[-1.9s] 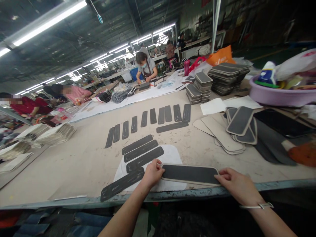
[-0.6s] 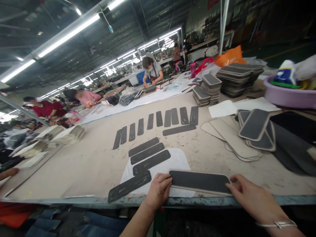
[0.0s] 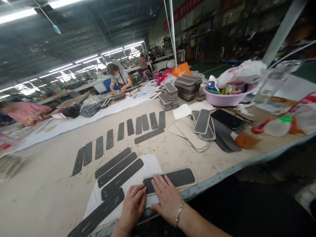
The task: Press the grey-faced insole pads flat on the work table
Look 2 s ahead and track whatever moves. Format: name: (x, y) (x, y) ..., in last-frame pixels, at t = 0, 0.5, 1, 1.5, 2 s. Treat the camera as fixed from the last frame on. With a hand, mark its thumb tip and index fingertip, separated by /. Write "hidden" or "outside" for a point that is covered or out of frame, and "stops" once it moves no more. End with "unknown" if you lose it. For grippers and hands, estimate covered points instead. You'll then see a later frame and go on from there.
grey-faced insole pad with beige border: (170, 180) (169, 182) (169, 185) (181, 190) (195, 189)
left hand: (144, 194)/(148, 189) (142, 189)/(144, 188) (152, 192)/(150, 185) (163, 191)/(164, 198) (177, 188)/(176, 190)
right hand: (149, 208)/(152, 181) (184, 189)/(185, 170) (186, 187)/(187, 168) (205, 169)/(205, 177) (221, 164)/(216, 170)

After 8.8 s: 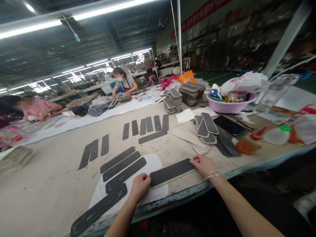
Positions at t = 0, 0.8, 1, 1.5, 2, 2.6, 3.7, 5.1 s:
left hand: (149, 179)/(150, 182) (152, 179)/(151, 183) (153, 179)/(151, 182) (154, 188)/(156, 185) (153, 187)/(156, 184) (153, 187)/(156, 184) (151, 185)/(154, 183) (151, 176)/(151, 172)

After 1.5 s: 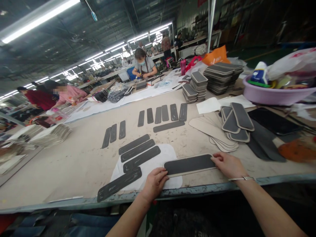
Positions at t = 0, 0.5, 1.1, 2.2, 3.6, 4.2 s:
left hand: (167, 177)/(169, 174) (166, 176)/(169, 174) (166, 176)/(170, 174) (164, 174)/(167, 172) (164, 165)/(164, 161) (164, 174)/(167, 171)
right hand: (212, 158)/(213, 157) (213, 158)/(213, 157) (212, 157)/(213, 158) (215, 155)/(214, 152) (209, 156)/(207, 155) (209, 156)/(207, 156)

